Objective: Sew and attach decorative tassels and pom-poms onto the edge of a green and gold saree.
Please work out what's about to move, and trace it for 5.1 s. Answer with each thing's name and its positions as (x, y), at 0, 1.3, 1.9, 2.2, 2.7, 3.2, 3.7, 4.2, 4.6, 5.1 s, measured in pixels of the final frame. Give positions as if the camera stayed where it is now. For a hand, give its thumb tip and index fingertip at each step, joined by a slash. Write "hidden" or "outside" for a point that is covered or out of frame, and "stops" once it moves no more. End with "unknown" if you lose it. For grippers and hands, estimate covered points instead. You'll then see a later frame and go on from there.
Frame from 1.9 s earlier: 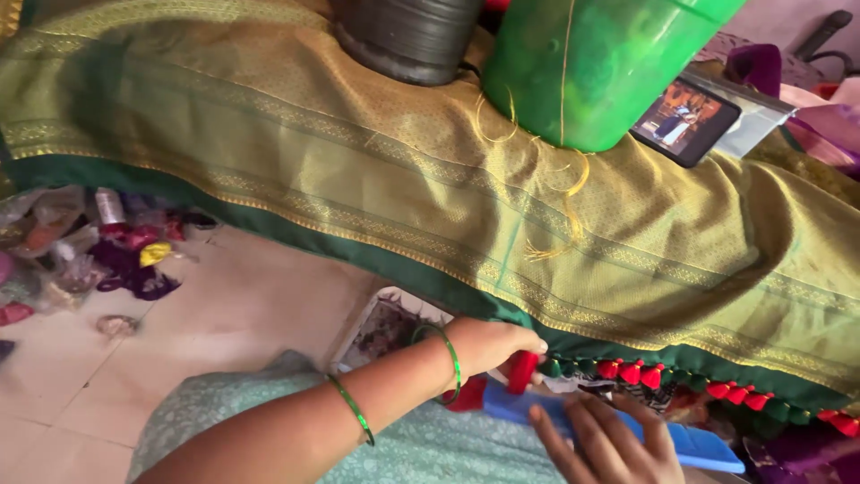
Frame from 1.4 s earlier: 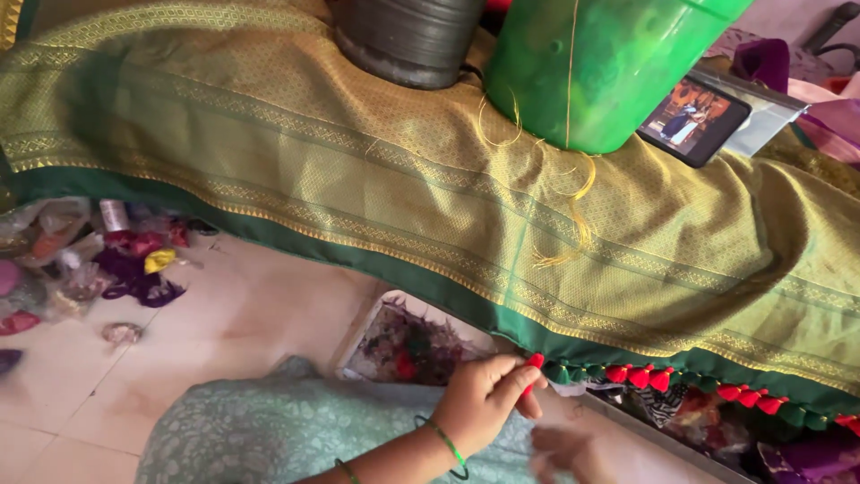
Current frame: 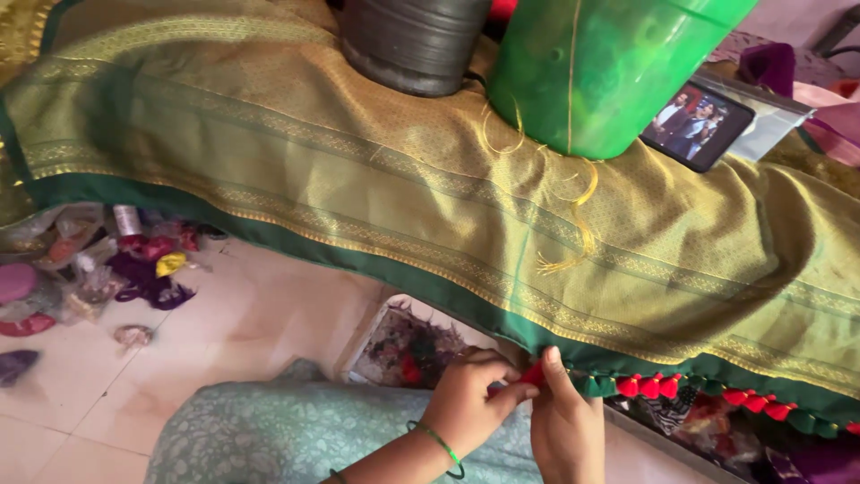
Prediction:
red thread bundle: (532, 375) (501, 427) (540, 389) (508, 421) (533, 385) (502, 427) (543, 385) (516, 421) (525, 392) (493, 425)
thin gold thread strand: hidden hidden hidden hidden hidden (596, 260) (587, 337) (563, 348) (545, 355) (524, 365)
left hand: (534, 394)/(518, 383) (545, 367)/(537, 373) (546, 373)/(527, 346) (548, 367)/(549, 381) (554, 359)/(560, 367) (552, 364)/(555, 368) (559, 368)/(562, 376) (542, 356)/(552, 366) (543, 358)/(551, 369) (541, 361)/(546, 374)
right hand: (554, 355)/(553, 339) (542, 375)/(517, 380) (569, 369)/(545, 369) (555, 392)/(538, 393) (646, 269)/(642, 263) (625, 262)/(627, 251) (594, 402)/(595, 394) (781, 475)/(775, 461) (820, 476)/(795, 471) (529, 421)/(527, 370)

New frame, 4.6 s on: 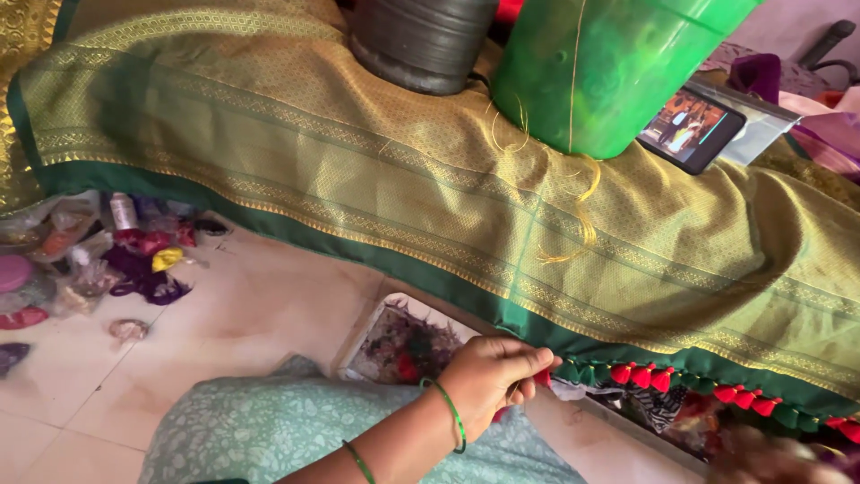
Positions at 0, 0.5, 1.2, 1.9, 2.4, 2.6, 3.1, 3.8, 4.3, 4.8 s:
red thread bundle: (527, 389) (495, 421) (502, 408) (489, 406) (486, 401) (482, 400) (518, 334) (484, 410) (506, 349) (500, 370)
thin gold thread strand: (548, 353) (527, 362) (540, 401) (557, 384) (546, 359) (536, 341) (520, 322) (523, 357) (539, 355) (535, 354)
left hand: (545, 356)/(553, 367) (543, 359)/(548, 372) (538, 343)/(549, 355) (543, 355)/(540, 367) (541, 358)/(529, 369) (531, 352)/(529, 361) (520, 338)/(522, 331) (525, 350)/(526, 355) (525, 354)/(523, 349) (519, 356)/(521, 341)
right hand: (811, 478)/(787, 473) (531, 417)/(530, 367) (561, 457)/(579, 416) (585, 450)/(586, 421) (563, 359)/(559, 345) (564, 351)/(543, 336) (520, 314)/(514, 311) (538, 368)/(533, 346) (568, 380)/(547, 365) (530, 318)/(529, 318)

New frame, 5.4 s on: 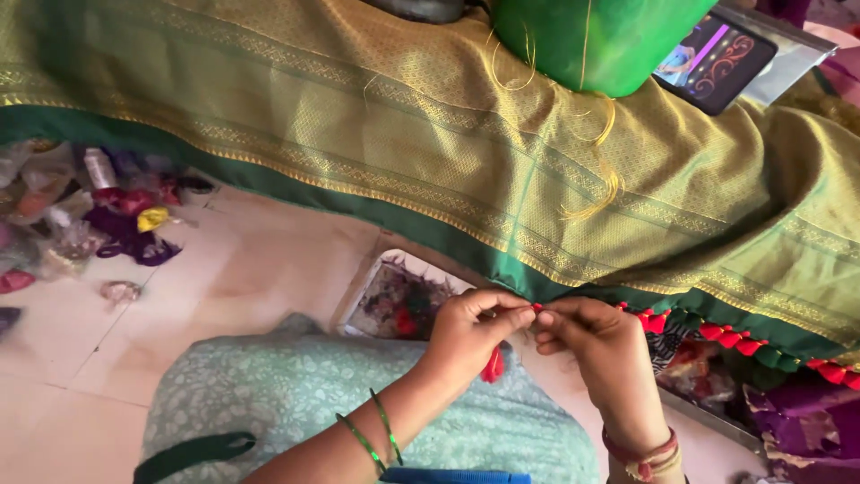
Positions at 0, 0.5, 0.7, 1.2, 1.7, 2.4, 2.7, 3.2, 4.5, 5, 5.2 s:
red thread bundle: (494, 360) (498, 313) (496, 316) (501, 321) (529, 325) (508, 339) (535, 315) (513, 338) (518, 372) (540, 324) (549, 325)
thin gold thread strand: (535, 317) (540, 327) (528, 302) (534, 316) (541, 324) (523, 301) (536, 320) (552, 342) (549, 332) (554, 334) (558, 318)
left hand: (529, 316)/(529, 311) (524, 310)/(524, 308) (524, 313)/(520, 306) (529, 322)/(525, 318) (537, 333)/(523, 325) (511, 305)/(504, 302) (536, 333)/(526, 330) (539, 340)/(542, 329) (542, 336)/(539, 336) (544, 339)/(541, 336) (532, 347)/(537, 342)
right hand: (548, 318)/(542, 314) (579, 346)/(557, 328) (555, 308)/(527, 292) (544, 316)/(548, 301) (552, 315)/(541, 313) (541, 316)/(536, 315) (542, 321)/(537, 317) (559, 352)/(559, 341) (558, 341)/(562, 325) (568, 337)/(574, 329) (579, 303)/(582, 301)

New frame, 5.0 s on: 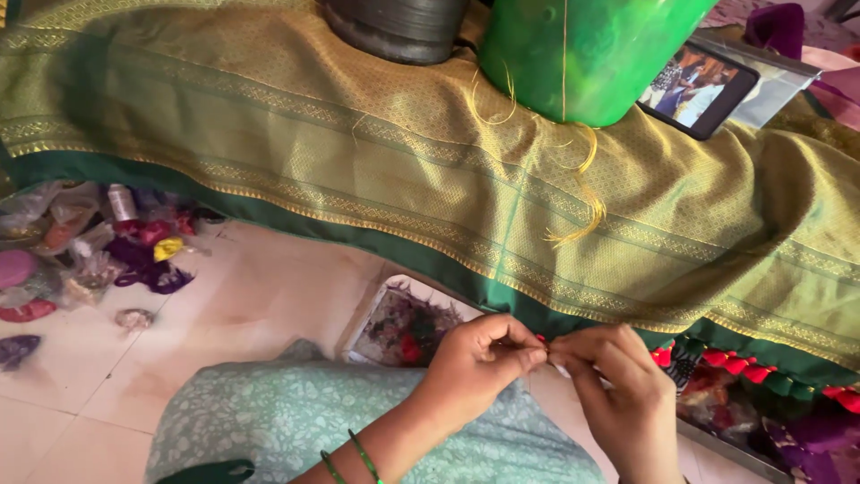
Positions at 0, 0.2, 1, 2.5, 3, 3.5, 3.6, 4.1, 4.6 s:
red thread bundle: (535, 343) (544, 343) (544, 343) (544, 343) (511, 403) (514, 370) (515, 364) (522, 408) (522, 408)
thin gold thread strand: (548, 352) (551, 336) hidden (555, 363) (533, 325) (554, 352) (555, 351) (571, 367) (571, 349)
left hand: (540, 357)/(537, 355) (528, 366)/(532, 361) (540, 347)/(562, 313) (548, 363)/(547, 353) (538, 343)/(537, 347) (549, 362)/(537, 359) (555, 360)/(544, 362) (560, 362)/(551, 357) (539, 336)/(533, 335)
right hand: (562, 355)/(566, 347) (571, 321)/(572, 319) (565, 354)/(562, 343) (567, 368)/(570, 360) (553, 352)/(555, 343) (571, 358)/(571, 347) (565, 371)/(568, 350) (614, 365)/(605, 347) (603, 361)/(607, 361)

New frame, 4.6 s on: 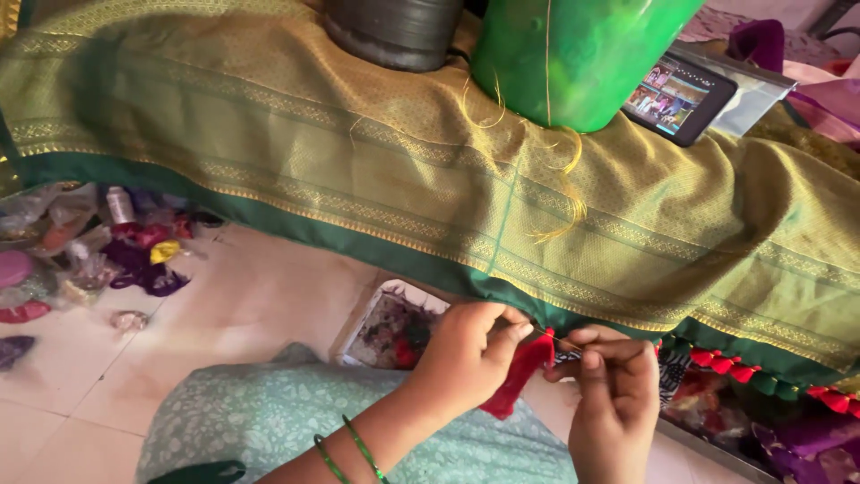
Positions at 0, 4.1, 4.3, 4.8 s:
red thread bundle: (519, 376) (488, 355) (480, 357) (491, 343)
large black-handled scissors: hidden (659, 416) (646, 409) (653, 398)
right hand: (587, 351)/(590, 351) outside/(720, 462) outside/(693, 441) (685, 477)/(693, 417)

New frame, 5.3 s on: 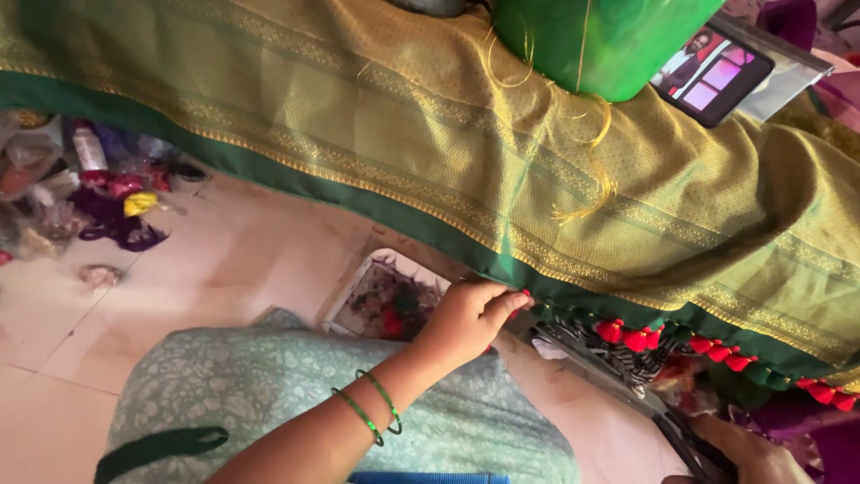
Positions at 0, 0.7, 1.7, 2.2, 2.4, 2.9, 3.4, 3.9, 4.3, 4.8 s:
red thread bundle: (511, 312) (516, 301) (484, 314) (489, 388) (442, 386) (471, 346) (565, 391) (494, 368) (513, 390) (504, 353)
large black-handled scissors: (636, 379) (613, 364) hidden hidden hidden hidden hidden hidden hidden hidden
thin metal hook needle: hidden hidden hidden hidden hidden hidden (672, 426) (555, 361) (545, 355) (535, 348)
left hand: (523, 300)/(525, 303) (513, 307)/(518, 309) (483, 318)/(491, 327) (512, 345)/(523, 359) (458, 311)/(471, 323) (452, 365)/(459, 326) (452, 345)/(464, 316) (561, 305)/(555, 300) (539, 301)/(542, 291) (534, 313)/(539, 306)

